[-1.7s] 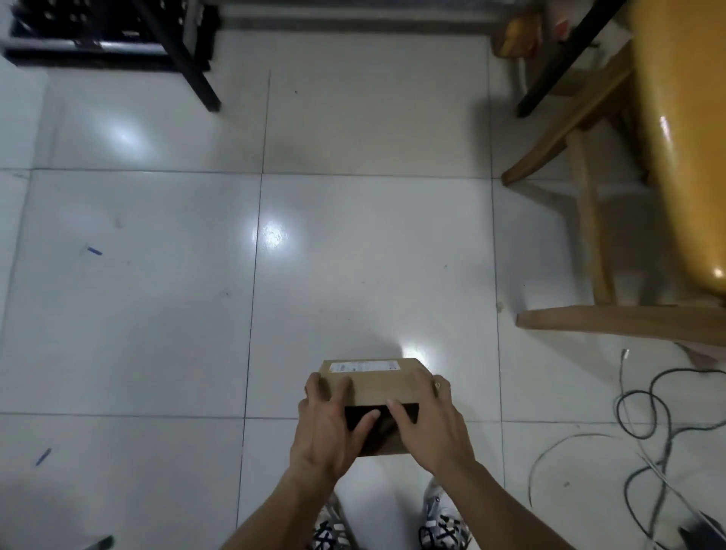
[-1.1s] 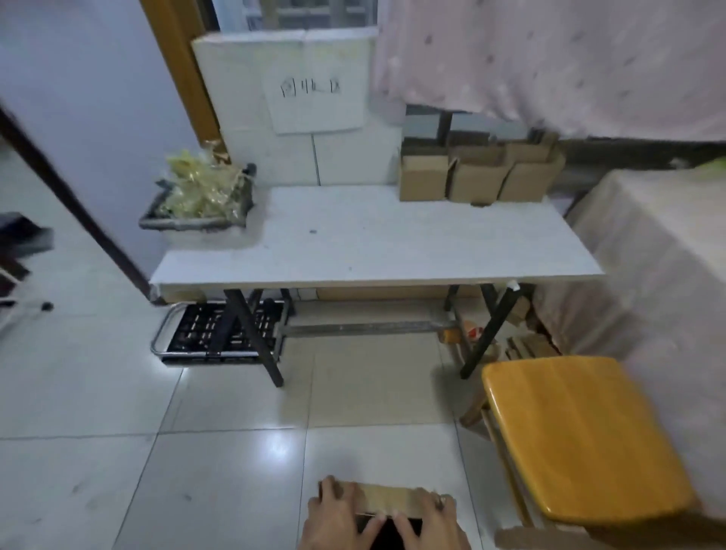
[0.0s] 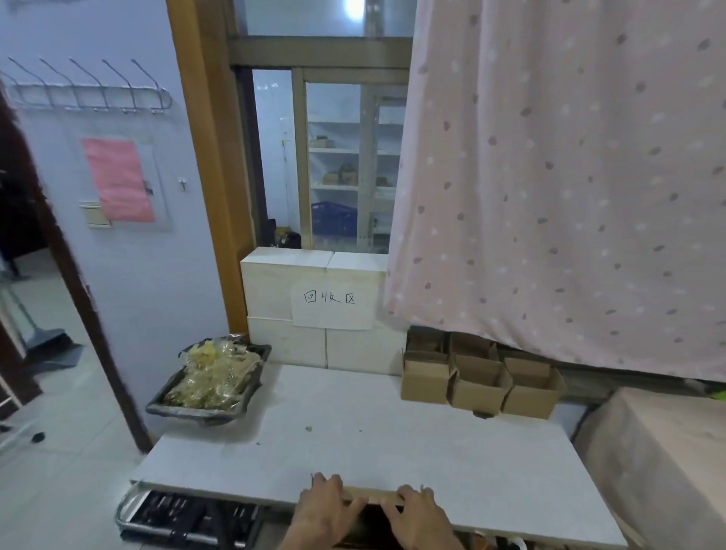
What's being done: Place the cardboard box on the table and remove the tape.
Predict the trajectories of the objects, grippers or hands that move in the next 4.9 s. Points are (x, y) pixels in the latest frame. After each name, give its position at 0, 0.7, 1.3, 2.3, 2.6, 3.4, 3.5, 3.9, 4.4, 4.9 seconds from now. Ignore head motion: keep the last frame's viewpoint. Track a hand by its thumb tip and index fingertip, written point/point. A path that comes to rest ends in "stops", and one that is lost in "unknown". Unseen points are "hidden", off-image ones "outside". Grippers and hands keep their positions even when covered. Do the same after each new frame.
cardboard box with white label: (372, 519) (385, 416) (371, 391) (370, 386) (367, 380) (351, 416) (350, 416) (366, 402) (364, 404) (352, 415)
strip of clear tape: hidden hidden hidden hidden hidden hidden hidden (366, 385) (363, 401) (350, 410)
left hand: (367, 493)/(341, 493) (382, 393)/(363, 397) (370, 372)/(355, 376) (364, 386)/(354, 374) (370, 365)/(353, 363) (353, 404)/(333, 384) (353, 402)/(332, 382) (362, 380)/(341, 383) (359, 409)/(329, 394) (348, 404)/(317, 389)
right hand: (384, 487)/(397, 488) (399, 392)/(404, 397) (386, 372)/(390, 379) (402, 385)/(397, 383) (396, 381)/(391, 377) (355, 404)/(380, 390) (355, 404)/(382, 389) (375, 391)/(392, 388) (371, 400)/(400, 392) (376, 405)/(386, 419)

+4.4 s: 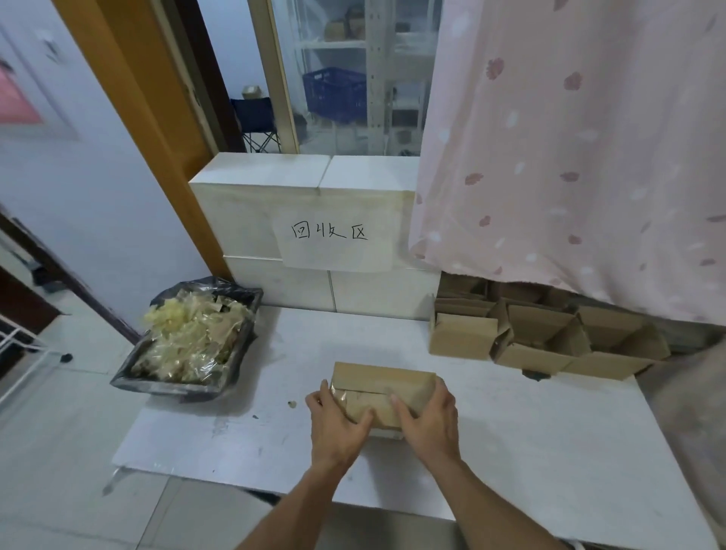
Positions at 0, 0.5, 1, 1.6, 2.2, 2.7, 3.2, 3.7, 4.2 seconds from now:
cardboard box with white label: (382, 400) (366, 410) (340, 414) (345, 406) (348, 398) (349, 401) (344, 396) stops
strip of clear tape: (380, 396) (363, 403) (311, 404) (323, 400) (384, 393) (385, 395) (382, 391) stops
left hand: (374, 411)/(333, 383) (358, 404)/(316, 373) (388, 452)/(375, 373) (385, 439)/(375, 367) (380, 428)/(371, 365) (381, 432)/(372, 370) stops
right hand: (391, 399)/(433, 378) (399, 395)/(412, 407) (397, 397)/(396, 409) (398, 398)/(394, 410) (399, 391)/(394, 406) (406, 388)/(396, 402) (396, 390)/(394, 400) (397, 385)/(394, 401) (395, 388)/(407, 396)

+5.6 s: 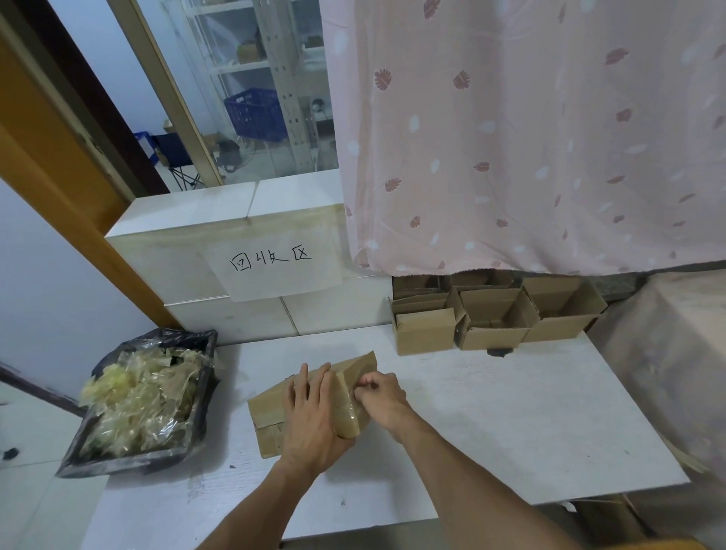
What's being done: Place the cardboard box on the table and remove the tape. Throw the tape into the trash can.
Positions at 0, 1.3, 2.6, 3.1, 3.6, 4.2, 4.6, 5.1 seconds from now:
cardboard box with white label: (313, 408) (302, 410) (338, 408) (367, 411) (408, 413) (415, 393) stops
strip of clear tape: (349, 400) (349, 394) (353, 391) (265, 384) (228, 408) (283, 385) (323, 396) (338, 391)
left hand: (355, 445)/(333, 380) (353, 418)/(330, 363) (354, 393)/(356, 378) (261, 391)/(250, 379) (221, 419)/(213, 413) (276, 381)/(248, 378) (320, 389)/(294, 371) (301, 423)/(272, 395)
right hand: (358, 393)/(350, 390) (357, 374)/(357, 378) (350, 426)/(368, 360) (397, 443)/(398, 371) (449, 442)/(441, 377) (367, 424)/(394, 352) (322, 398)/(314, 378) (342, 396)/(330, 398)

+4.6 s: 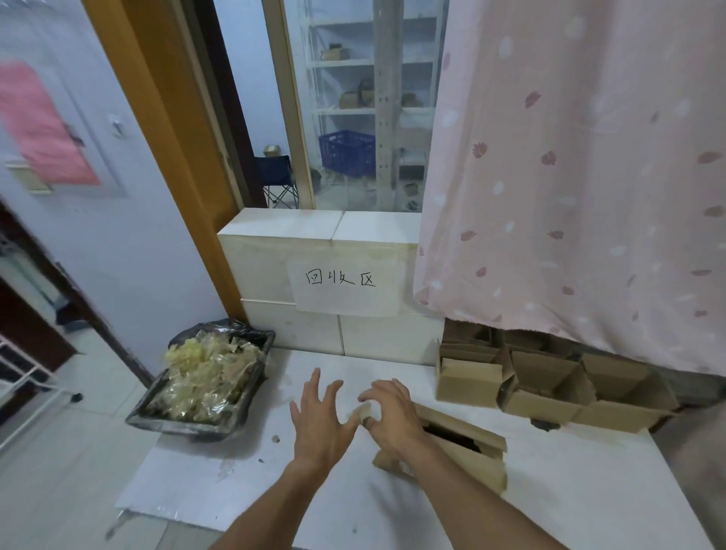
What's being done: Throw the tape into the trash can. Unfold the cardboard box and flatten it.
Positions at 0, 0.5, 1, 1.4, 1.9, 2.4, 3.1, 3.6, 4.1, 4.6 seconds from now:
strip of clear tape: (363, 413) (376, 413) (277, 364) (195, 335) (181, 336) (192, 338) hidden hidden hidden hidden
left hand: (362, 405)/(341, 383) (341, 430)/(319, 399) (260, 378)/(256, 368) (197, 346)/(189, 332) (178, 343)/(185, 341) (192, 359)/(193, 340) (185, 360)/(189, 352) (230, 354)/(237, 350) (386, 399)/(383, 390) (449, 432)/(431, 415)
right hand: (362, 415)/(358, 394) (378, 419)/(367, 418) (268, 360)/(276, 358) (190, 325)/(199, 318) (184, 339)/(179, 335) (197, 354)/(195, 342) (185, 360)/(188, 347) (241, 365)/(247, 356) (394, 394)/(408, 389) (457, 429)/(482, 429)

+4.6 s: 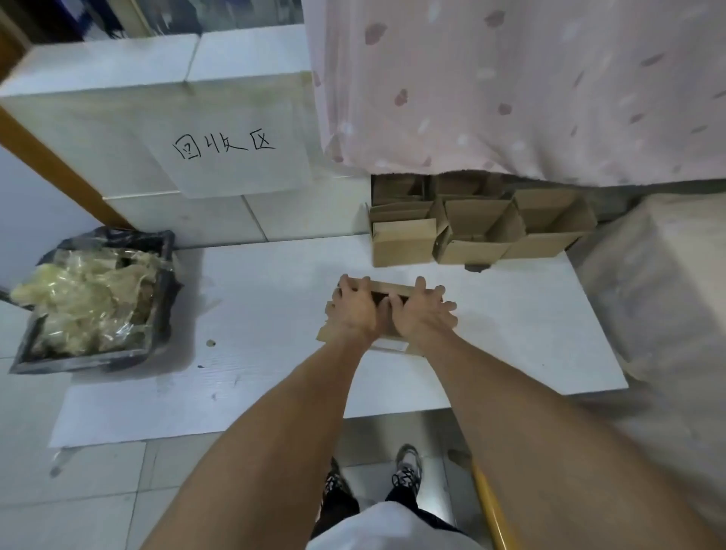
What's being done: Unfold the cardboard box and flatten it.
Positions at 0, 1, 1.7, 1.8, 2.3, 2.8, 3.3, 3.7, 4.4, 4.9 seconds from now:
cardboard box with white label: (386, 315) (386, 310) (400, 324) (398, 317) (377, 283) (354, 318) (367, 353) (369, 355) (342, 358) (272, 321)
left hand: (385, 298)/(366, 286) (355, 297)/(342, 287) (368, 316)/(362, 294) (365, 310)/(358, 286) (345, 279)/(336, 238) (313, 322)/(319, 319) (335, 359)/(333, 351) (344, 378)/(353, 346) (352, 387)/(324, 346) (247, 348)/(252, 315)
right hand: (393, 293)/(418, 287) (406, 298)/(434, 279) (430, 320)/(446, 301) (426, 315)/(444, 294) (401, 282)/(429, 255) (394, 333)/(399, 312) (375, 371)/(390, 350) (373, 376)/(390, 350) (360, 385)/(365, 342) (284, 336)/(288, 302)

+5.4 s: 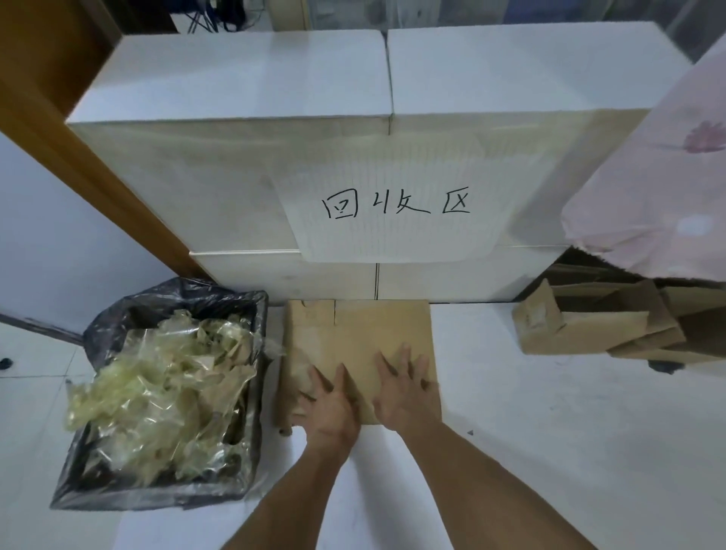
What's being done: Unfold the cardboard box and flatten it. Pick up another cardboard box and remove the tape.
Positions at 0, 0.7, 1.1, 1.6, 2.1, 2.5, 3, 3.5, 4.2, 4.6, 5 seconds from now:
plain small cardboard box: (584, 319) (584, 319) (584, 319) (584, 319) (584, 319) (583, 321) (577, 350) (536, 448) (513, 496) (504, 492) (517, 460)
left hand: (350, 402)/(339, 366) (353, 407)/(351, 374) (459, 408)/(444, 370) (655, 456)/(610, 393) (666, 398)/(619, 341) (640, 350)/(608, 303) (610, 383)/(609, 374) (552, 522)/(539, 507) (533, 501)/(489, 470) (556, 456)/(498, 446) (565, 444)/(510, 444)
right hand: (382, 395)/(381, 348) (400, 421)/(413, 380) (501, 427)/(519, 382) (662, 454)/(682, 403) (686, 431)/(708, 391) (714, 399)/outside (692, 404)/(698, 372) (619, 481)/(621, 467) (573, 516)/(596, 483) (559, 459)/(560, 455) (569, 453)/(571, 430)

